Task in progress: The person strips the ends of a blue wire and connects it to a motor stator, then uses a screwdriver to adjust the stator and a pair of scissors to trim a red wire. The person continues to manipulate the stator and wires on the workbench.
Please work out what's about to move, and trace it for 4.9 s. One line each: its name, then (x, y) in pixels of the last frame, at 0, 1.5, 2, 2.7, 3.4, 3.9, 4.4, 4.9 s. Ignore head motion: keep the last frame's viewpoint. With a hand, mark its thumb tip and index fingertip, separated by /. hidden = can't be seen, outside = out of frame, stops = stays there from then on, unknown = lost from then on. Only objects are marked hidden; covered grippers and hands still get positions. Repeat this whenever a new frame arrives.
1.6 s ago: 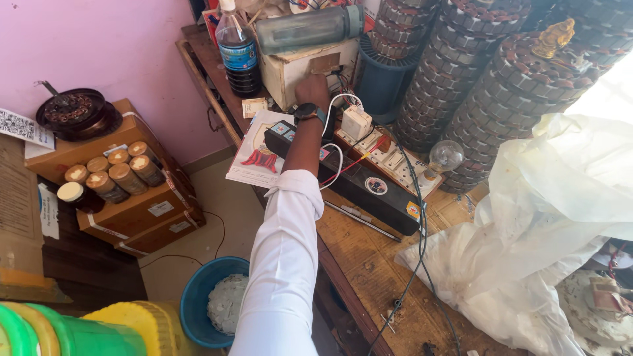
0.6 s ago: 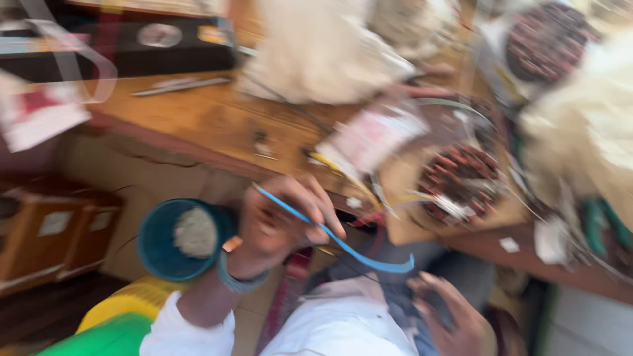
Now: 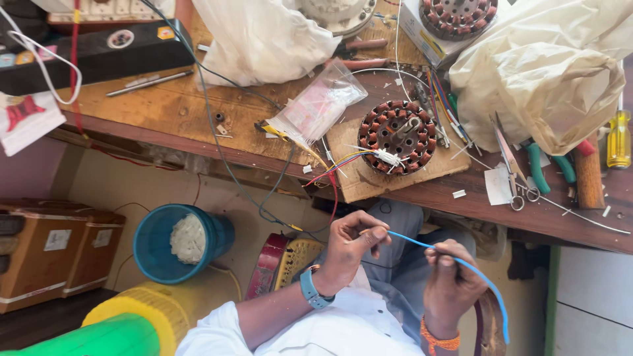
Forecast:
blue wire: (465, 264) (466, 270) (547, 300) (503, 254) (470, 262) (466, 265) (501, 274) (471, 274)
left hand: (383, 232)/(386, 231) (384, 239)/(381, 248) (340, 230)/(341, 214) (404, 224)/(409, 205) (418, 245)/(430, 229) (407, 253)/(415, 259) (404, 252)/(406, 255) (405, 248)/(406, 253)
right hand: (443, 254)/(438, 246) (440, 249)/(433, 251) (520, 270)/(505, 273) (462, 247)/(451, 254) (457, 252)/(452, 258) (440, 256)/(442, 250) (455, 260)/(457, 260) (450, 255)/(449, 255)

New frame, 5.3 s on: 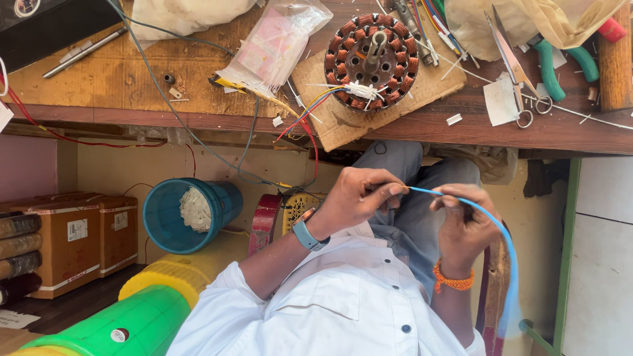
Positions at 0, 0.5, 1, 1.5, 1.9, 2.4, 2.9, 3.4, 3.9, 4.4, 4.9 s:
blue wire: (490, 216) (500, 196) (509, 222) (459, 194) (454, 192) (480, 181) (528, 180) (535, 180) (604, 139) outside outside
copper-wound motor stator with shaft and leads: (372, 62) (372, 62) (372, 62) (372, 62) (372, 62) (372, 62) (372, 62) (383, 56) (367, 63) stops
left hand: (400, 189)/(403, 193) (404, 194)/(408, 192) (401, 192)/(405, 183) (385, 174)/(389, 156) (384, 169)/(388, 165) (408, 180)/(404, 177) (366, 116)/(360, 109) (355, 37)/(346, 11) (287, 51)/(276, 30) (352, 125)/(365, 106) (304, 89)/(334, 82)
right hand: (446, 192)/(447, 191) (454, 195)/(456, 193) (452, 190)/(453, 189) (444, 186)/(439, 182) (434, 181)/(428, 175) (481, 172)/(472, 176) (525, 173)/(513, 178) (541, 179)/(524, 182) (620, 131)/(597, 137) outside outside

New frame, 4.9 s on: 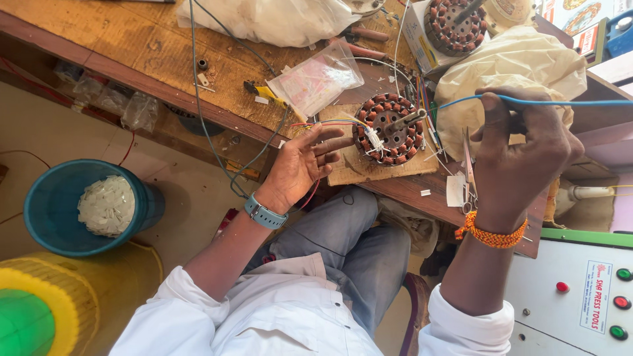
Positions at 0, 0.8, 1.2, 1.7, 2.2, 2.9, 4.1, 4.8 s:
blue wire: (534, 102) (502, 133) (516, 159) (534, 191) (512, 100) (462, 70) (491, 62) (463, 100)
left hand: (316, 126)/(339, 131) (419, 148)/(429, 140) (403, 172)/(407, 157) (364, 134)/(369, 143) (272, 118)/(285, 127) (264, 122)/(276, 131) (320, 137)/(323, 141) (381, 132)/(380, 124)
right hand: (486, 95)/(487, 99) (500, 125)/(499, 128) (504, 152)/(483, 167) (533, 170)/(518, 180) (531, 89)/(534, 107) (456, 81)/(471, 92) (485, 79)/(492, 90) (442, 120)/(450, 128)

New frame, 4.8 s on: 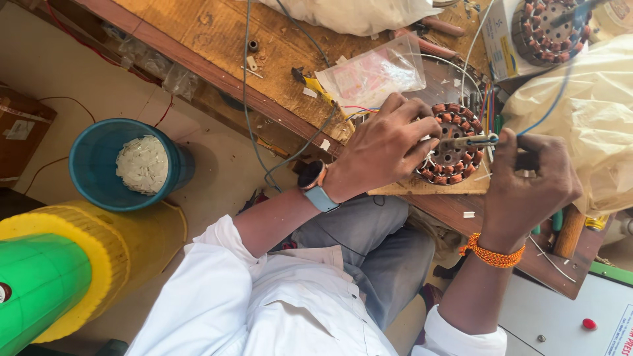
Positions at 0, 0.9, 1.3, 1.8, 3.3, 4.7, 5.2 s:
blue wire: (539, 121) (554, 110) (549, 100) (581, 116) (607, 154) (572, 147) (572, 145)
left hand: (435, 145)/(435, 135) (437, 146)/(439, 134) (434, 147)/(432, 137) (422, 128)/(427, 128) (429, 131)/(427, 125) (431, 108)/(429, 104) (394, 113)/(377, 116)
right hand: (507, 140)/(514, 150) (512, 139)/(516, 150) (500, 130)/(502, 139) (495, 131)/(494, 138) (485, 123)/(493, 135) (487, 107)/(477, 97) (446, 117)/(445, 108)

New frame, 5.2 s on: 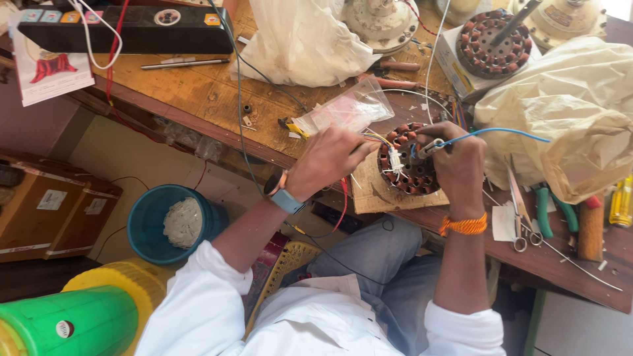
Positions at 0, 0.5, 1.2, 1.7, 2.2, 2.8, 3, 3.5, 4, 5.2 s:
blue wire: (480, 132) (483, 147) stops
left hand: (375, 142)/(363, 147) (417, 90)/(433, 86) (452, 98)/(453, 110) (451, 115)/(449, 123) (451, 121)/(446, 124) (457, 126)/(461, 118) (445, 116)/(445, 116) (450, 127)/(442, 128) (453, 129)/(452, 124) (458, 126)/(462, 119)
right hand: (425, 138)/(422, 130) (440, 141)/(441, 132) (483, 124)/(466, 126) (470, 113)/(469, 105) (470, 112)/(467, 105) (479, 114)/(476, 109) (504, 119)/(509, 109) (461, 128)/(468, 117) (469, 119)/(467, 120) (470, 121)/(466, 117)

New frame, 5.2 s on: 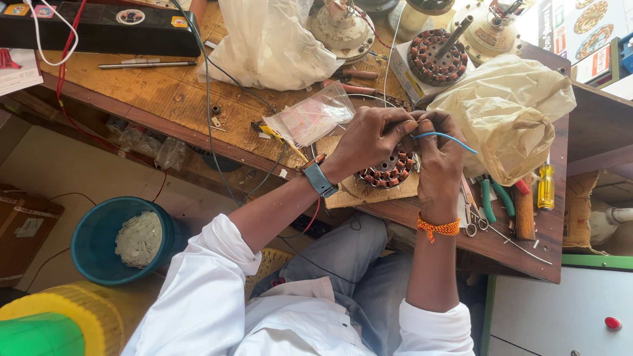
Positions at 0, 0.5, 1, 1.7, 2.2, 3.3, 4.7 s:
copper-wound motor stator with shaft and leads: (383, 157) (383, 157) (383, 157) (383, 157) (383, 157) (387, 165) (395, 168)
left hand: (413, 125)/(417, 119) (410, 119)/(413, 123) (407, 127)/(403, 132) (405, 123)/(407, 119) (361, 119)/(369, 106) (394, 151)/(399, 147) (398, 148)/(409, 140)
right hand: (423, 120)/(420, 118) (419, 128)/(427, 108) (416, 132)/(416, 121) (412, 125)/(415, 110) (410, 118)/(404, 115) (405, 144)/(412, 140) (420, 151)/(423, 154)

